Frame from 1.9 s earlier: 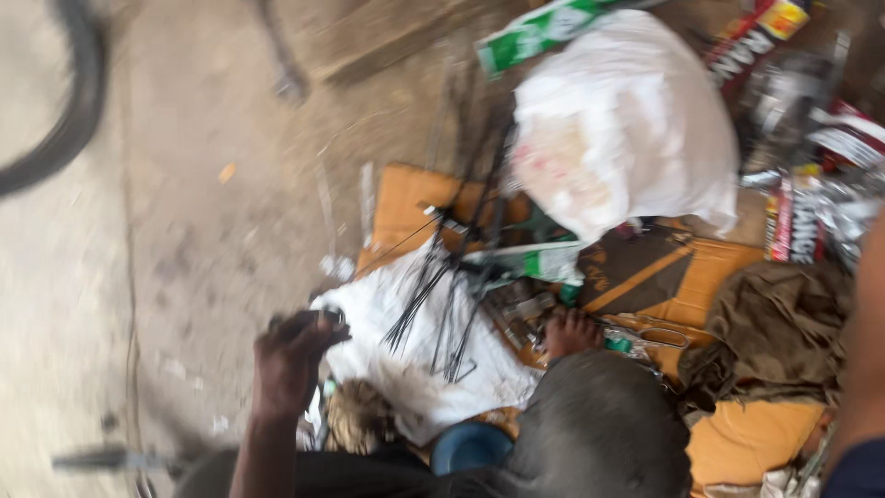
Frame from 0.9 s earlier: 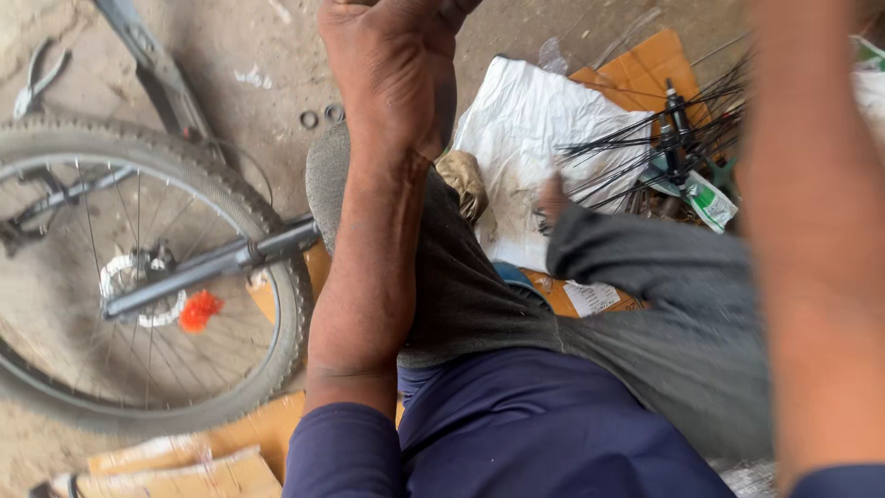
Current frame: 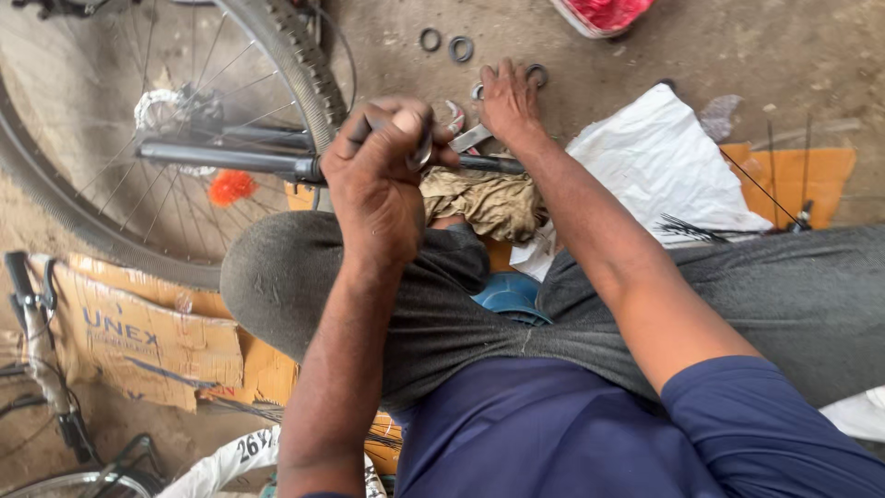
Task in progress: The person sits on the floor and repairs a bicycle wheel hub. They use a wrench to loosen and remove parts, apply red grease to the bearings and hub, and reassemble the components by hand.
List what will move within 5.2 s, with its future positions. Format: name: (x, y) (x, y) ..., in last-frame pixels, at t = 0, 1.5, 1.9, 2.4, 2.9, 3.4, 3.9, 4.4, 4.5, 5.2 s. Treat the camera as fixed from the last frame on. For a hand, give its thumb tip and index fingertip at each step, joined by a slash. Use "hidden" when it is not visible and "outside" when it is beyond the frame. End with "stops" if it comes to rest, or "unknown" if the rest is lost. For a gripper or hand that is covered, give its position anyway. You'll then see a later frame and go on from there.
bicycle suspension fork: (297, 165) (315, 167) (340, 170) (339, 174) (339, 180) stops
silver threaded bearing cup: (480, 93) (586, 135) (570, 157) (564, 161) (564, 161) (557, 159) (551, 146) (549, 153) (549, 158) (555, 153)
left hand: (404, 119)/(402, 137) (493, 127)/(499, 136) (501, 132)/(504, 140) (505, 133)/(509, 141) (502, 135)/(507, 142) (495, 129)/(499, 138) stops
right hand: (484, 102)/(487, 77) (597, 131)/(589, 135) (573, 147)/(581, 140) (561, 168)/(565, 128) (569, 124)/(562, 152) (563, 122)/(556, 126) (550, 119)/(551, 117) (547, 134)/(550, 134) (564, 126)/(569, 115) (555, 125)/(551, 128)

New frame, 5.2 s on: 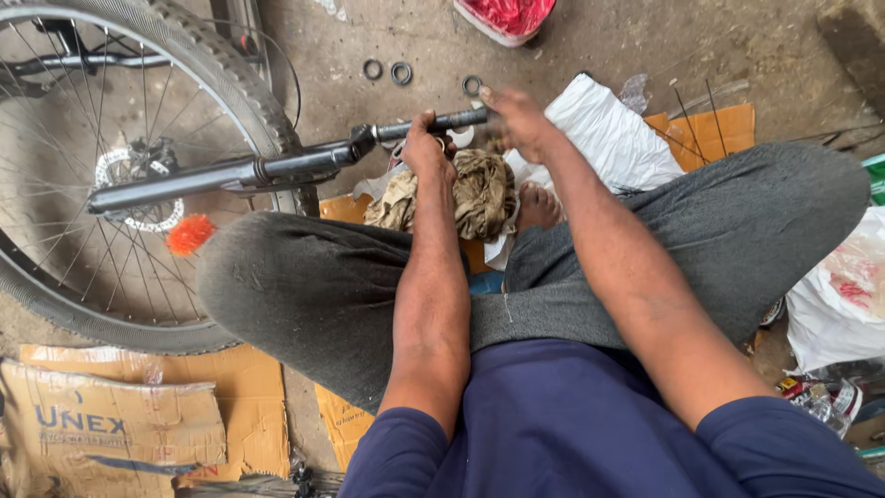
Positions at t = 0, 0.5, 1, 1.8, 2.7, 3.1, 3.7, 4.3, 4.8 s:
bicycle suspension fork: (283, 166) (290, 175) (294, 213) stops
steel bearing race ring: hidden hidden hidden (505, 127) (523, 141) (546, 162) (535, 172) (541, 177) (543, 168)
silver threaded bearing cup: (491, 115) (518, 115) (518, 84) stops
left hand: (427, 111)/(433, 121) (442, 128)/(449, 138) (524, 154)/(525, 144) (509, 124)/(504, 128) (513, 159)/(523, 141) (507, 149)/(537, 155) (494, 153)/(528, 168) (498, 153)/(538, 171) (503, 166)/(535, 170)
right hand: (486, 97)/(481, 104) (519, 105)/(518, 97) (556, 74)/(553, 5) (565, 64)/(551, 47) (653, 217)/(601, 126) (631, 208)/(569, 133) (638, 228)/(597, 135) (628, 255)/(614, 142) (607, 258)/(622, 148)

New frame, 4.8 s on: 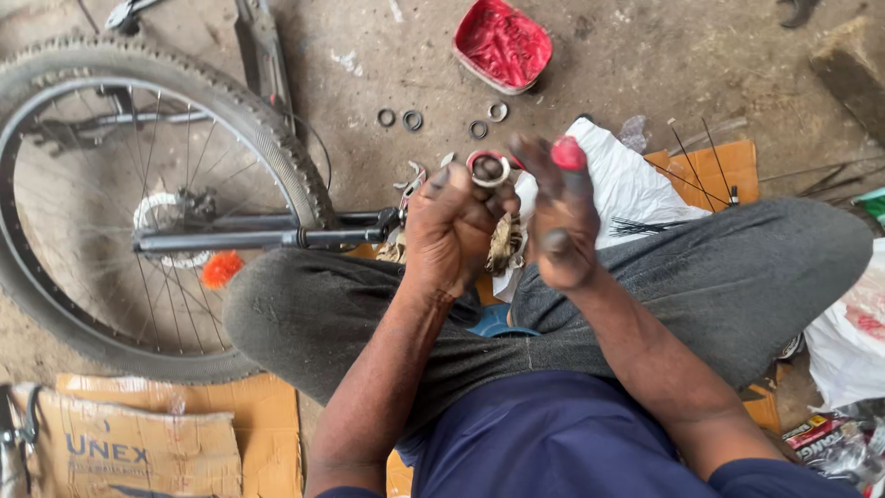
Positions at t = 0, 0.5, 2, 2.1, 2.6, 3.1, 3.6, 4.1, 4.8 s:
steel bearing race ring: (488, 169) (488, 184) (502, 190) (501, 192) (491, 183) (482, 187) (444, 155) (424, 137) (424, 137)
left hand: (452, 169)/(483, 172) (454, 170)/(481, 174) (468, 173)/(500, 185) (468, 175)/(500, 186) (461, 178)/(481, 181) (455, 186)/(472, 188) (408, 108)/(406, 118) (405, 156)/(406, 162) (435, 196)/(428, 199)
right hand: (552, 241)/(555, 146) (545, 229)/(536, 143) (540, 247)/(538, 163) (543, 256)/(534, 174) (539, 262)/(554, 188) (499, 258)/(519, 180) (564, 138)/(569, 113) (535, 134)/(546, 115) (517, 132)/(533, 109)

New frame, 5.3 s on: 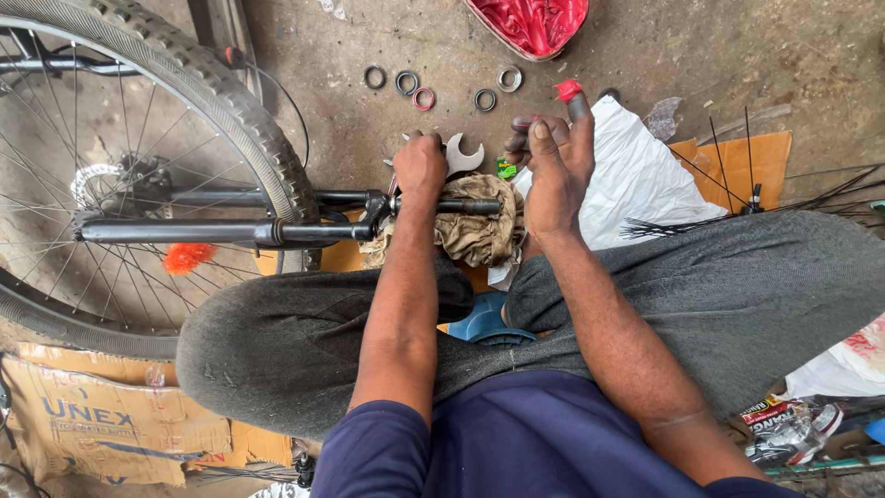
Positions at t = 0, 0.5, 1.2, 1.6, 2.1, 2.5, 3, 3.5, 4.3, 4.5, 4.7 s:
steel bearing race ring: hidden hidden (411, 52) (475, 232) (463, 234) (473, 240) (472, 243) (475, 239) (492, 248) (483, 244) (477, 247)
left hand: (434, 148)/(436, 146) (437, 147)/(436, 143) (400, 55)/(413, 59) (434, 214)/(471, 216) (420, 224)/(461, 232) (428, 226)/(467, 232) (436, 245)/(466, 241) (429, 223)/(471, 235) (473, 238)/(492, 248) (442, 232)/(475, 230) (435, 235)/(473, 235)
right hand: (543, 127)/(569, 86) (541, 129)/(568, 90) (537, 161)/(556, 83) (566, 327)/(623, 171) (557, 332)/(556, 199) (559, 334)/(499, 228) (557, 360)/(569, 226) (530, 341)/(553, 224) (498, 356)/(523, 236) (547, 351)/(588, 196) (551, 361)/(593, 222)

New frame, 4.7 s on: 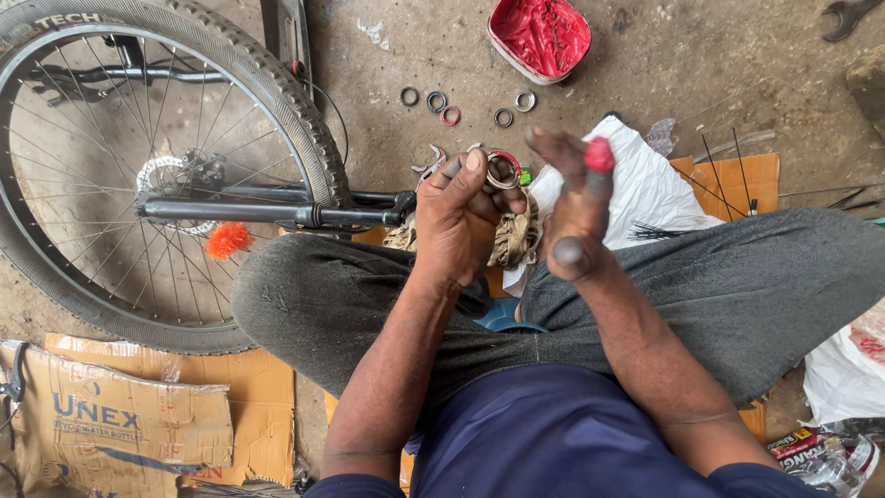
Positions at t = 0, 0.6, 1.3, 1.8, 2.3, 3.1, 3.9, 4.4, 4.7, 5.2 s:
steel bearing race ring: (502, 169) (496, 166) (503, 164) (492, 164) (490, 167) (497, 166) (484, 155) (460, 143) (451, 138) (451, 138)
silver threaded bearing cup: (526, 101) (526, 101) (526, 101) (526, 101) (526, 101) (526, 101) (526, 101) (526, 101) (526, 101) (501, 116)
left hand: (471, 157)/(498, 162) (462, 154)/(496, 161) (477, 164)/(493, 165) (462, 154)/(492, 159) (471, 163)/(483, 165) (471, 161)/(488, 162) (470, 158)/(473, 159) (385, 127)/(389, 127) (399, 129)/(396, 127) (409, 123)/(402, 119)
right hand: (563, 253)/(591, 137) (556, 233)/(527, 141) (586, 222)/(548, 145) (547, 231)/(555, 134) (543, 249)/(552, 158) (537, 255)/(550, 166) (476, 177)/(513, 99) (477, 156)/(470, 106) (485, 140)/(481, 100) (503, 128)/(497, 81)

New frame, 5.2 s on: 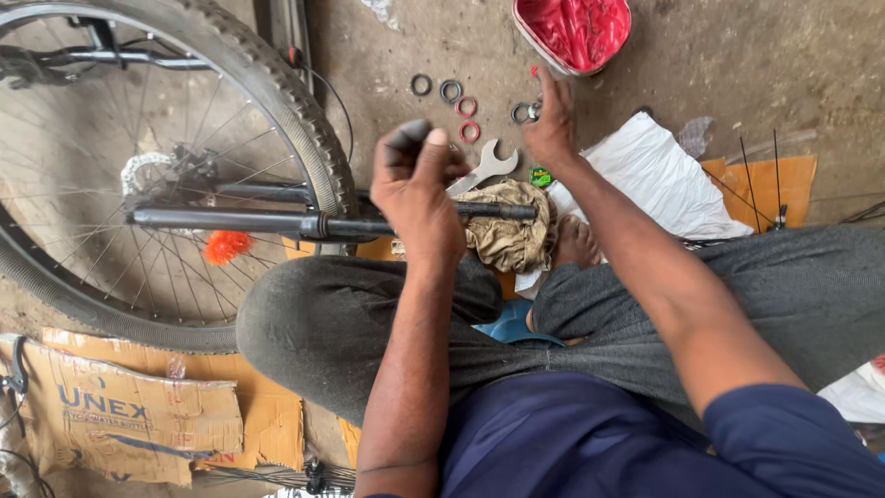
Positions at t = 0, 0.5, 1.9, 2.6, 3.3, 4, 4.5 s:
silver threaded bearing cup: (536, 109) (532, 195) (570, 250) (575, 246) (577, 254) (585, 267) (575, 265)
left hand: (437, 132)/(428, 124) (504, 159)/(518, 157) (514, 190)/(546, 191) (532, 198)/(547, 184) (527, 196)/(549, 194) (516, 196)/(551, 201) (518, 206)/(533, 201)
right hand: (532, 113)/(531, 60) (536, 187)/(577, 149) (684, 254)/(597, 194) (671, 268)/(588, 183) (634, 318)/(656, 212) (582, 284)/(596, 186) (638, 302)/(597, 221)

